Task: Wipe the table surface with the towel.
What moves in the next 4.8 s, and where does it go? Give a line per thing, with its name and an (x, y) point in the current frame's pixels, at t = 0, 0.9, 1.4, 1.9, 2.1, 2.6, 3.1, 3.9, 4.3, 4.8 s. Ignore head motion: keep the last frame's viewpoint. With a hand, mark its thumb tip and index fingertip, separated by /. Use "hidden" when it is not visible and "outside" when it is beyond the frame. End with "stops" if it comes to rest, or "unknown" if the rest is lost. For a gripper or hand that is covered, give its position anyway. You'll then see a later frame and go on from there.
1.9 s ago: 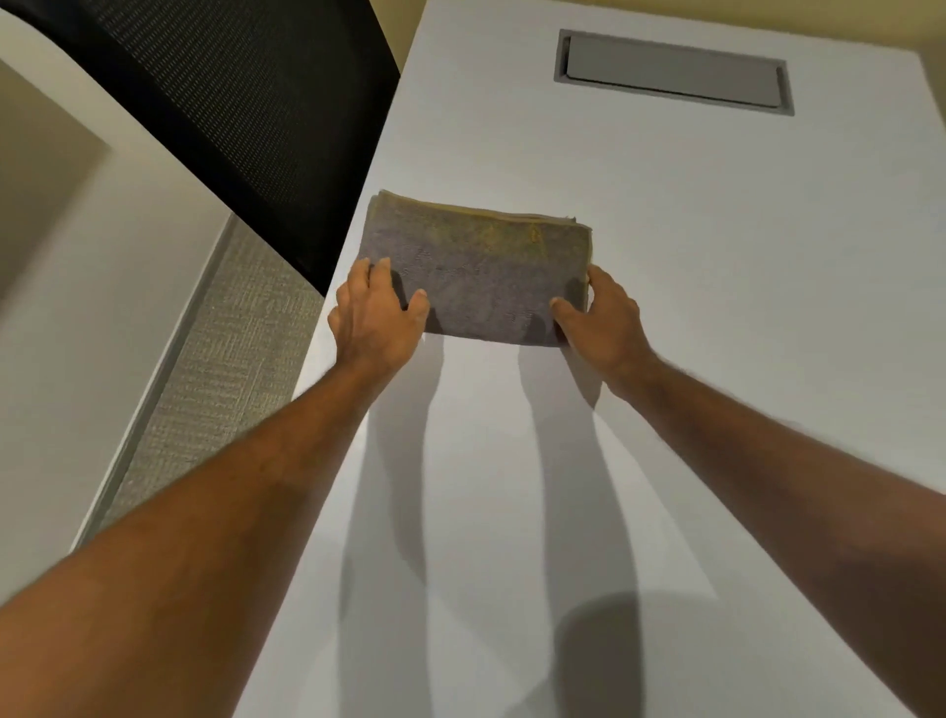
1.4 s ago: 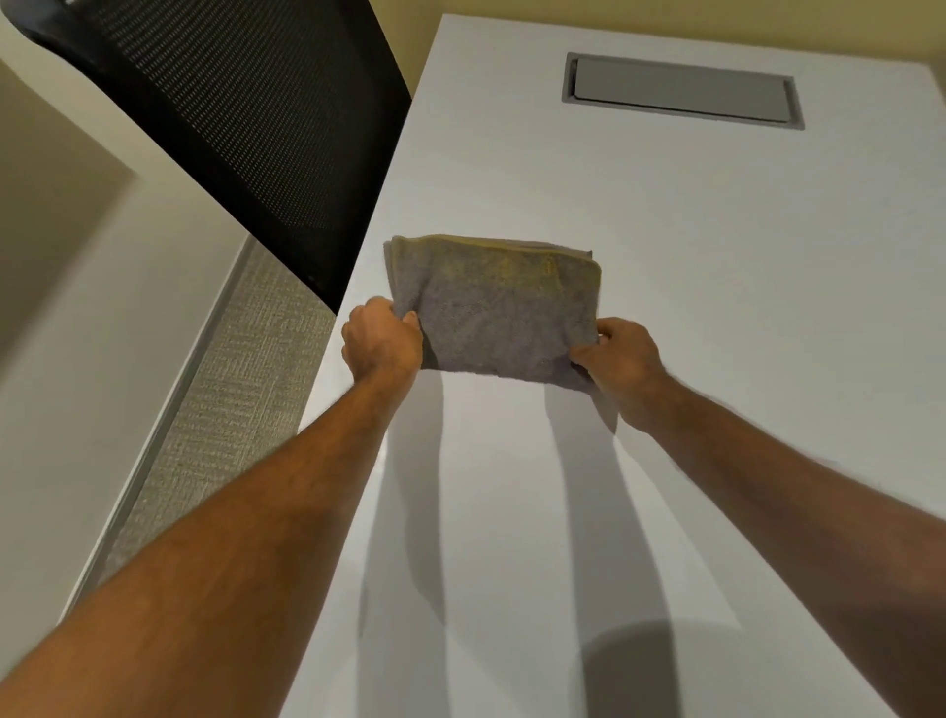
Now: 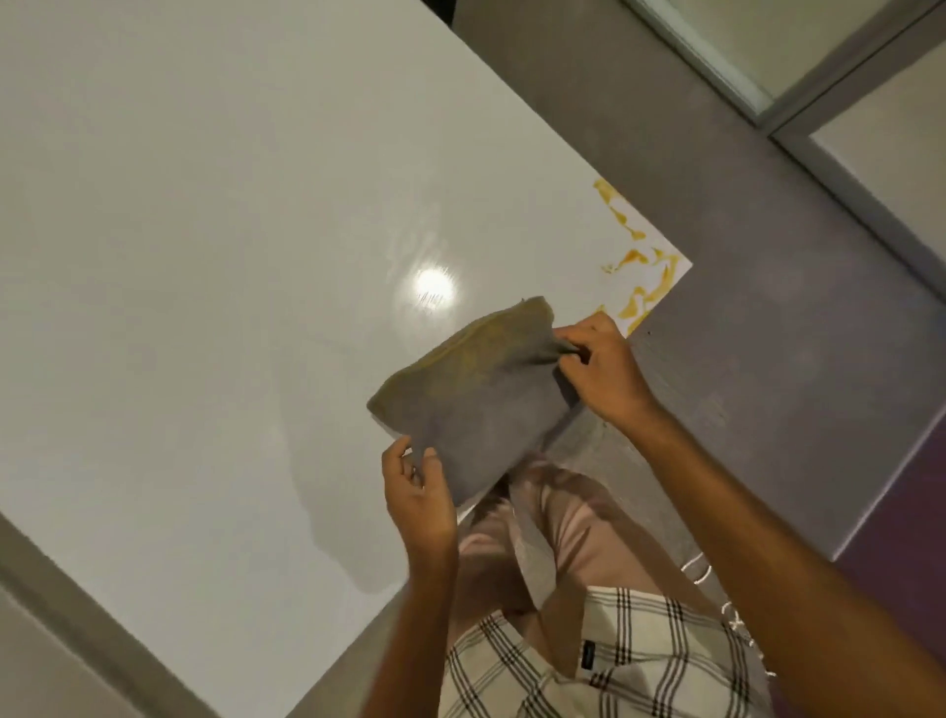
gray towel with yellow trim: (480, 400) (516, 381) (598, 297) (594, 240) (578, 208) (651, 253) (555, 351) (556, 201) (481, 108) (533, 163)
left hand: (428, 449)/(416, 437) (463, 337)/(454, 328) (486, 269)/(466, 245) (464, 229)/(435, 203) stops
right hand: (569, 356)/(553, 340) (458, 393)/(501, 343) (568, 291)/(602, 262) (574, 236)/(593, 197) (561, 206)/(575, 166) (644, 239)/(670, 210) (513, 380)/(553, 335) (532, 204)/(550, 162) (461, 107)/(468, 65) (516, 171)/(522, 131)

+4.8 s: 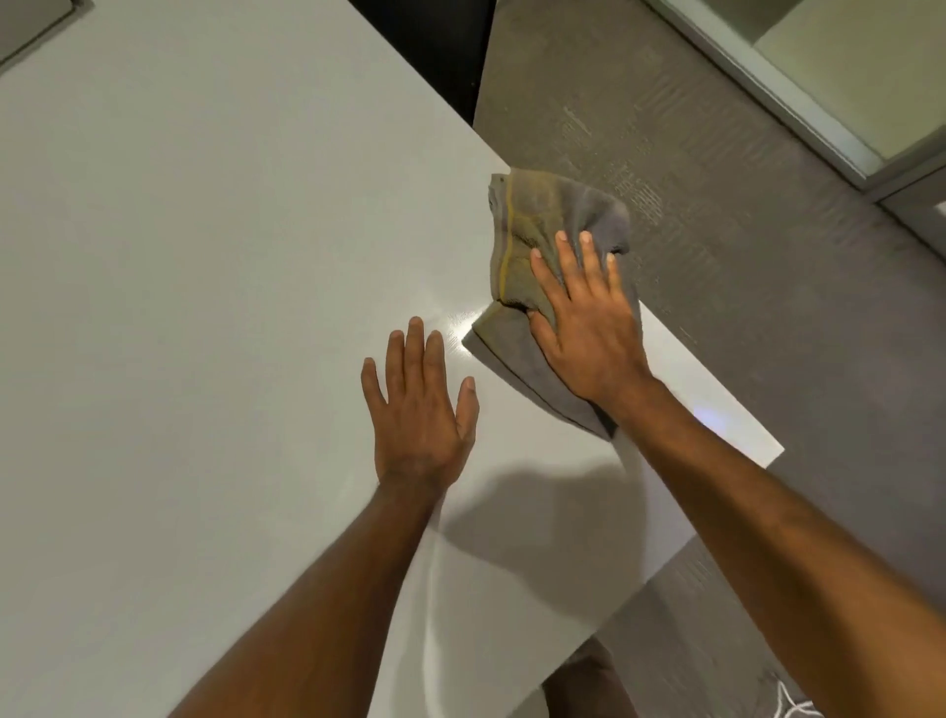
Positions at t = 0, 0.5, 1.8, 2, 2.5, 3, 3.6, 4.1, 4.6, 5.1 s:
gray towel with yellow trim: (557, 299) (603, 575) (671, 519) (733, 445) (575, 634) (659, 547) (735, 447) (719, 404) (542, 245) (535, 243)
left hand: (460, 377)/(423, 338) (505, 410)/(480, 361) (629, 436)/(615, 375) (633, 435)/(620, 375) (644, 442)/(622, 376) (635, 438)/(615, 376) (626, 423)/(602, 363) (568, 380)/(515, 347) stops
right hand: (534, 309)/(546, 254) (558, 582)/(612, 542) (694, 502)/(746, 501) (757, 438)/(805, 430) (574, 628)/(632, 618) (681, 529)/(731, 525) (745, 429)/(748, 399) (700, 383)/(689, 334) (530, 220)/(536, 165) (542, 283)/(515, 230)

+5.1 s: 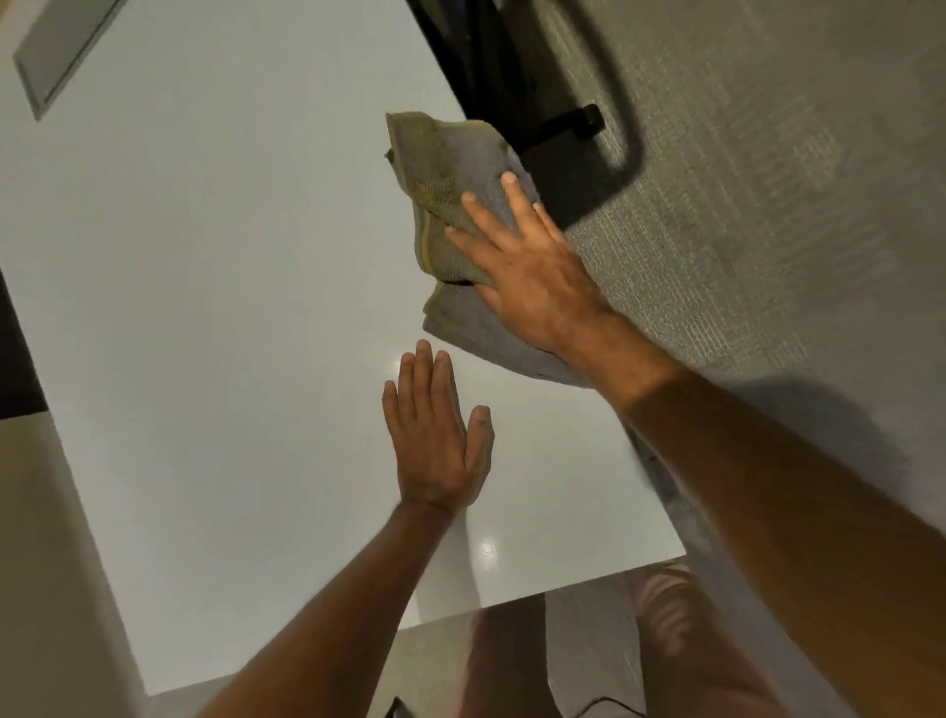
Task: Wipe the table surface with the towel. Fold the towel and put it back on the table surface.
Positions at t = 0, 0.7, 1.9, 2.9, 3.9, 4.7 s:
gray towel with yellow trim: (485, 249) (544, 361) (292, 453) (345, 594) (159, 529) (39, 369)
left hand: (471, 402)/(435, 353) (473, 404)/(438, 357) (251, 561)/(235, 529) (290, 572)/(286, 567) (108, 538)/(131, 542) outside/(13, 387)
right hand: (484, 294)/(465, 231) (536, 372)/(528, 312) (272, 491)/(272, 439) (378, 640)/(427, 621) (159, 502)/(203, 484) (28, 318)/(47, 307)

